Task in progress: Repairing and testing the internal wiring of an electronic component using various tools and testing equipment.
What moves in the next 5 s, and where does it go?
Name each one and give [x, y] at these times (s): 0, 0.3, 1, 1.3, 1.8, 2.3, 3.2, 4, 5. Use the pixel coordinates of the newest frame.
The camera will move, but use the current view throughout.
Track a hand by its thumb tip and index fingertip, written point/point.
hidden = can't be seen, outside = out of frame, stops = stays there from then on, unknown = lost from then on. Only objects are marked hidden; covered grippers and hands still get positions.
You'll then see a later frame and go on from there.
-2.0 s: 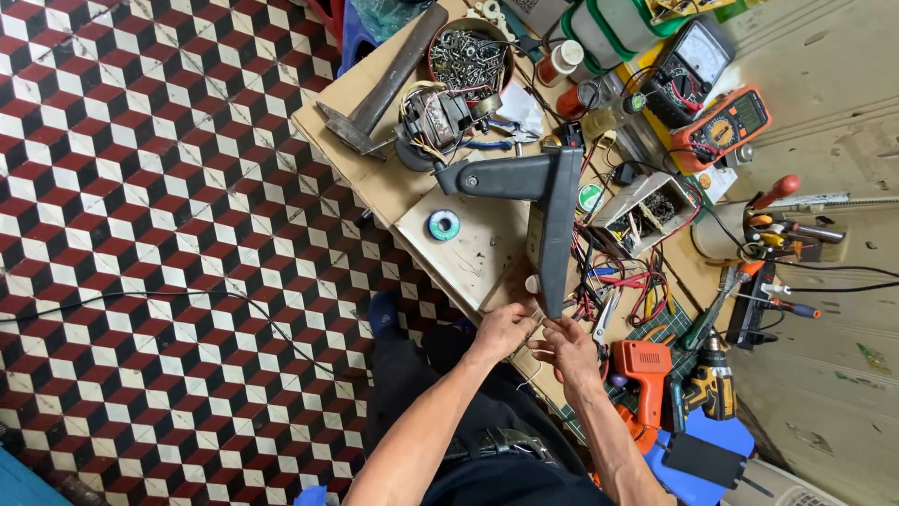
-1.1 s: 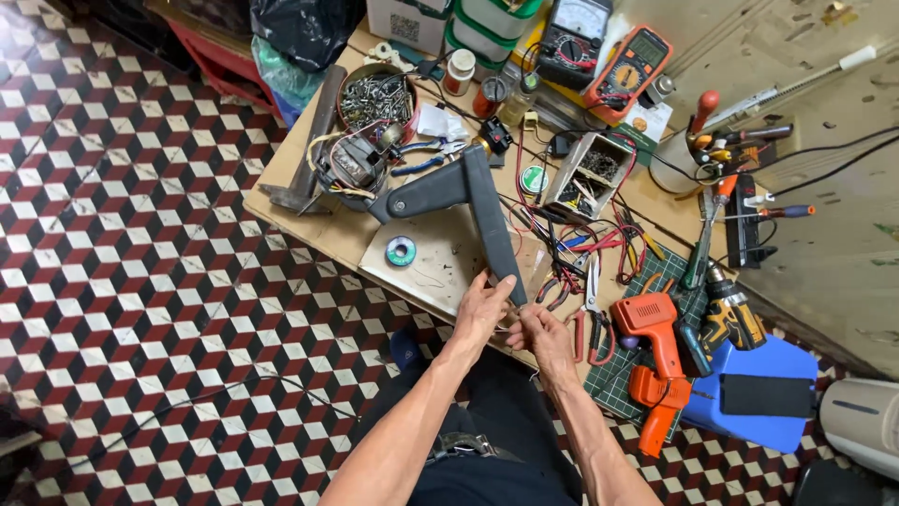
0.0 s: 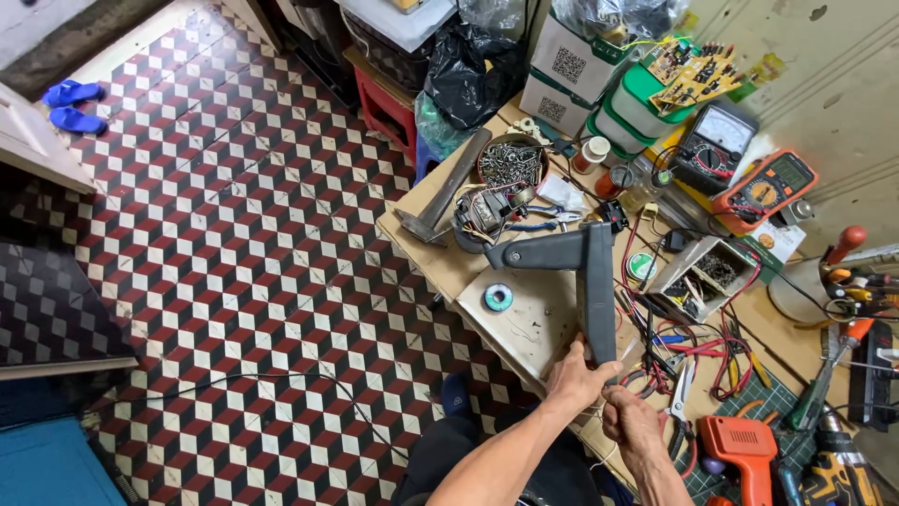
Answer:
dark gray fan base with attached motor: [593, 270] [592, 272] [595, 269] [591, 271] [544, 272] [539, 267] [601, 289] [603, 291] [586, 285]
thin white wire: [596, 415] [593, 415] [593, 413] [589, 413] hidden hidden [570, 401] [570, 402] [578, 406]
left hand: [621, 367]/[575, 336] [620, 369]/[573, 336] [625, 371]/[583, 343] [622, 368]/[585, 339] [579, 367]/[559, 332] [588, 359]/[575, 330] [443, 244]/[437, 233] [443, 241]/[437, 236] [549, 341]/[535, 320]
right hand: [609, 394]/[603, 394] [609, 406]/[604, 387] [610, 398]/[597, 394] [609, 395]/[599, 387] [572, 390]/[565, 389] [591, 382]/[584, 382] [606, 400]/[599, 394] stops

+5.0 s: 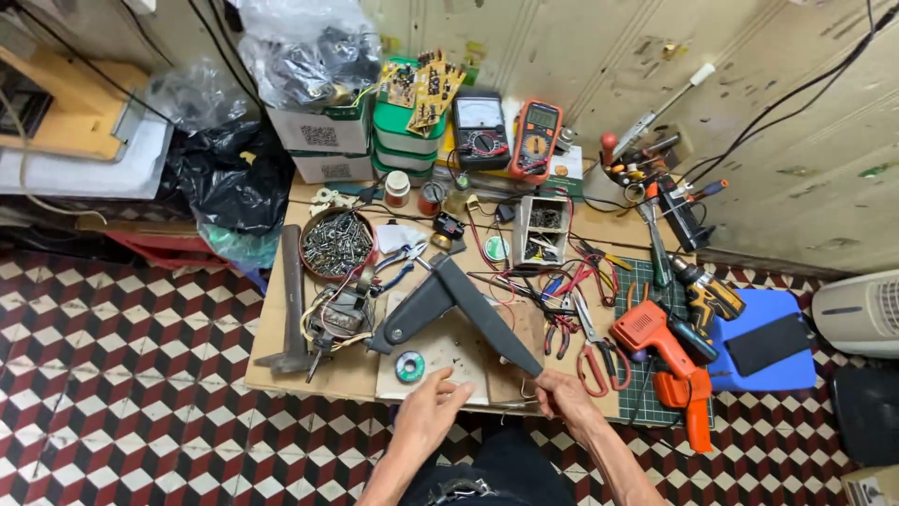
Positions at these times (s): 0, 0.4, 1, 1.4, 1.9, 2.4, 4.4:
dark gray fan base with attached motor: [461, 295] [469, 295] [477, 269] hidden hidden hidden [493, 303]
black power plug with cord: outside outside outside outside outside outside [686, 228]
left hand: [466, 387]/[444, 369] [512, 346]/[475, 346] [563, 300]/[550, 310] [823, 39]/[759, 73] outside/[849, 5] outside [616, 373]/[609, 372]

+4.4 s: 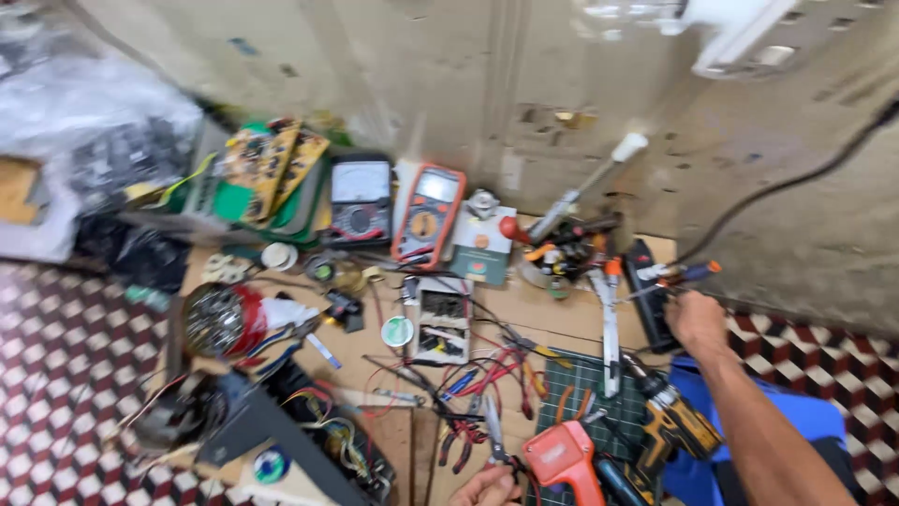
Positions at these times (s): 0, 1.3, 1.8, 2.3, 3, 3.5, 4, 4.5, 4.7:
left hand: [507, 481]/[509, 471] outside [158, 460]/[147, 451] [168, 456]/[161, 448] [175, 450]/[170, 443] [169, 453]/[164, 446] stops
right hand: [672, 308]/[678, 308] outside/[423, 499] outside outside outside outside outside outside outside

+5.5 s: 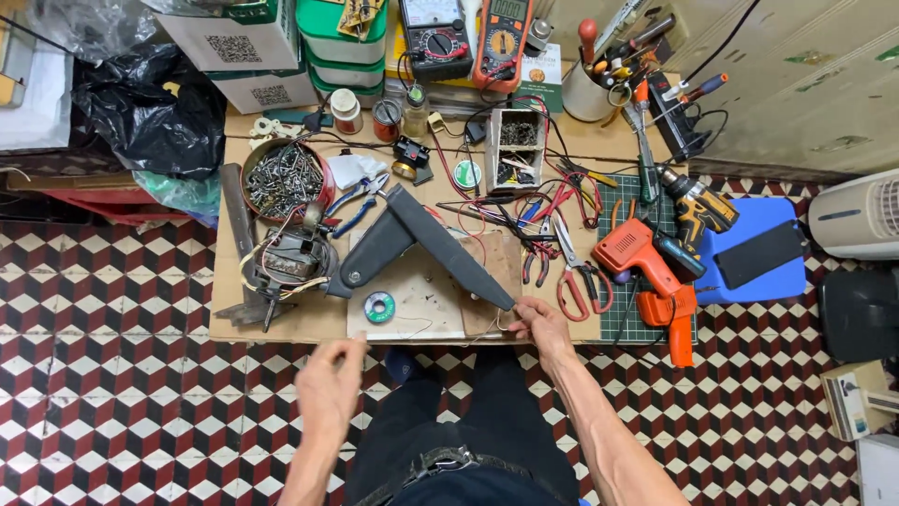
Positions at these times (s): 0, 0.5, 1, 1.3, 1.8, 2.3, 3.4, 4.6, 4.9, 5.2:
thin white wire: [500, 323] [505, 329] [511, 323] [517, 321] [520, 324] [523, 323] stops
left hand: [360, 340]/[358, 349] [492, 279]/[441, 280] [503, 260]/[461, 256] [506, 260]/[463, 254] [503, 253]/[462, 251] [505, 258]/[464, 250] [502, 262]/[477, 255] [442, 290]/[463, 267] stops
right hand: [523, 306]/[517, 299] [510, 311]/[504, 317] [516, 310]/[503, 310] [524, 311]/[508, 311] [524, 307]/[522, 317] [528, 303]/[515, 297] stops

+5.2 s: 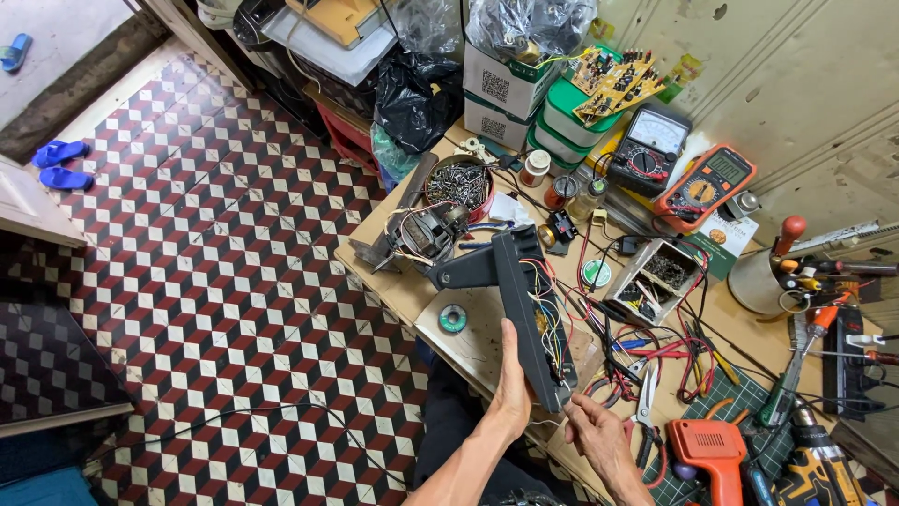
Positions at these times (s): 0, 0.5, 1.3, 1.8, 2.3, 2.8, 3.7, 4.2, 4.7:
right hand: [570, 407]/[563, 397] [568, 408]/[559, 403] [567, 410]/[557, 409] [567, 410]/[558, 412] [567, 412]/[557, 415] [566, 413]/[558, 417] [565, 413]/[557, 421] [565, 415]/[555, 420] [565, 415]/[555, 408]

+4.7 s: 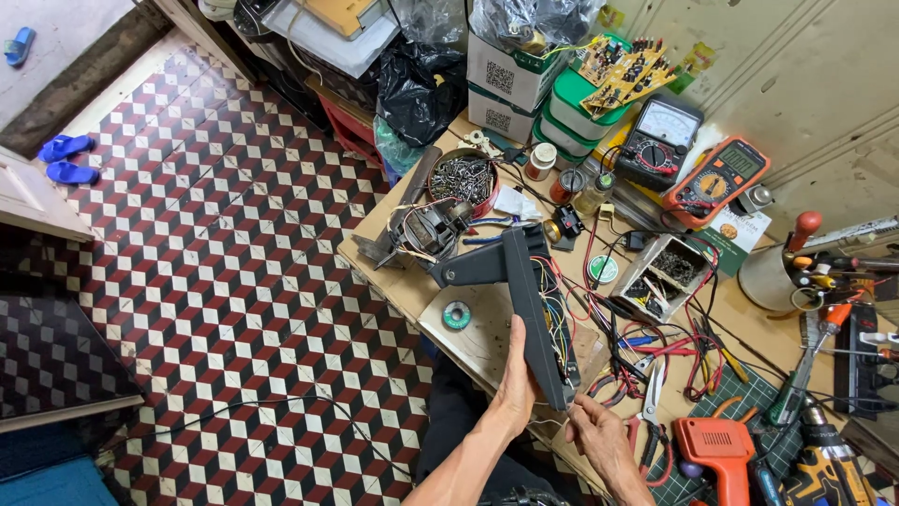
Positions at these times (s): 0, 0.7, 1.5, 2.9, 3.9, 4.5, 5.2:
dark gray fan base with attached motor: [521, 287] [527, 283] [531, 273] [541, 273] stops
thin white wire: [559, 422] [559, 419] [553, 414] [554, 405] [574, 416] [579, 413] [580, 403]
left hand: [511, 322]/[532, 323] [558, 337]/[549, 325] [567, 323]/[550, 313] [578, 322]/[549, 315] [572, 316]/[550, 310] [567, 316]/[539, 304] [571, 319]/[542, 305]
right hand: [571, 408]/[562, 401] [573, 404]/[564, 395] [572, 392]/[564, 384] [558, 392]/[554, 386] [565, 433]/[563, 443] [564, 434]/[569, 447] [561, 412]/[566, 427]

